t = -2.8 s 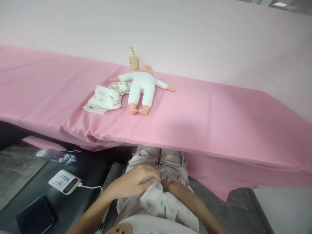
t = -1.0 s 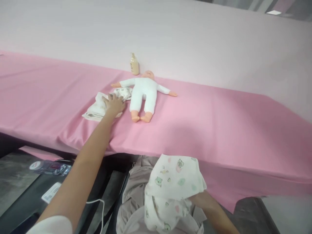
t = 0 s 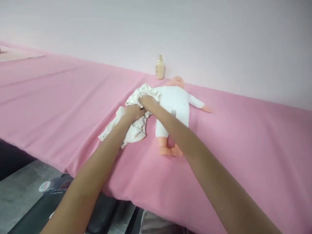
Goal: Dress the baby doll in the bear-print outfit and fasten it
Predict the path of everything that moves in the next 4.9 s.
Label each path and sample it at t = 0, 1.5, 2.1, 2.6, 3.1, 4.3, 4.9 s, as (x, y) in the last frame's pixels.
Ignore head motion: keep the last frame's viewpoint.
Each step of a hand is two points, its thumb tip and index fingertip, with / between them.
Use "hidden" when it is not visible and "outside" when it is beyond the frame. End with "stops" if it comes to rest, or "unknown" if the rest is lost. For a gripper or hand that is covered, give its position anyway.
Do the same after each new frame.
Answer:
white baby garment with green bear print: (141, 94) (139, 95) (136, 96) (139, 98) (144, 102) stops
cream baby shirt with yellow print: (131, 129) (130, 126) (128, 124) (115, 110) (116, 92) hidden outside
left hand: (147, 109)/(142, 110) (134, 106)/(125, 111) (131, 118)/(133, 113) (107, 104)/(111, 102) (114, 87)/(121, 88) unknown
right hand: (142, 99)/(140, 100) (147, 98)/(142, 89) (142, 101)/(137, 101) (141, 109)/(135, 103) (147, 128)/(140, 123) unknown

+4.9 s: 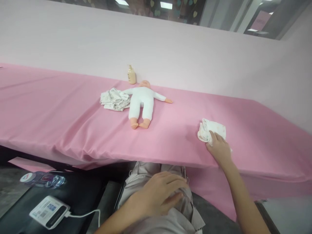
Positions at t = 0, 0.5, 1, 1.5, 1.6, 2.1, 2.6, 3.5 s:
cream baby shirt with yellow print: (211, 130) (219, 133) (220, 128) (207, 82) (189, 75) (161, 87) (165, 94) (165, 89)
left hand: (183, 198)/(190, 192) (182, 198)/(188, 194) (178, 177)/(181, 177) (181, 95)/(186, 85) (179, 73)/(180, 60) (164, 65)/(163, 71) (163, 70)/(163, 78) (163, 65)/(166, 65)
right hand: (208, 141)/(210, 131) (229, 133)/(236, 129) (225, 123)/(225, 128) (197, 86)/(200, 92) (185, 81)/(189, 84) (166, 66)/(163, 63) (163, 66)/(168, 79) (172, 79)/(170, 71)

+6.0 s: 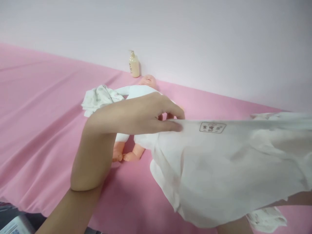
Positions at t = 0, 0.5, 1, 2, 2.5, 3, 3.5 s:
cream baby shirt with yellow print: (219, 166) (240, 120) (187, 152) (182, 128) (191, 130) stops
baby doll with white body: (139, 98) (139, 98) (139, 98) (139, 98) (134, 94) hidden (212, 117)
left hand: (182, 124)/(168, 130) (129, 51)/(132, 49) (162, 111)/(158, 115) (160, 101)/(159, 93) (144, 95)/(128, 91) (134, 72)/(122, 51) (207, 143)/(192, 96)

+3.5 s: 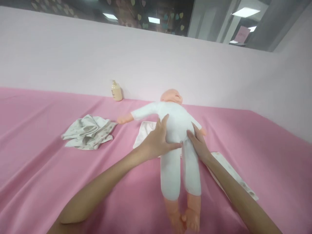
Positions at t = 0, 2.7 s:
cream baby shirt with yellow print: (146, 135) (137, 145)
left hand: (182, 146)/(167, 114) (144, 110)/(147, 107)

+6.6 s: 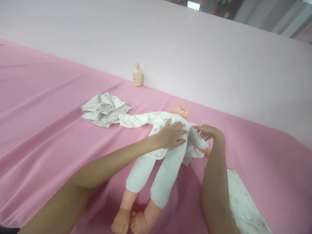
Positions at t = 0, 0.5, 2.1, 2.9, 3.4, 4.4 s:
cream baby shirt with yellow print: (157, 124) (159, 125) (158, 124) (158, 123) (172, 127) (173, 132)
baby doll with white body: (168, 140) (168, 140) (165, 134) (165, 134) (166, 134) (163, 148)
left hand: (185, 141)/(187, 134) (185, 135)/(187, 128) (194, 124)/(192, 119) unknown
right hand: (191, 127)/(195, 133) (201, 124)/(199, 122) (214, 115)/(216, 113) (188, 119)/(181, 118) (168, 132)/(159, 129) (154, 154)/(146, 147)

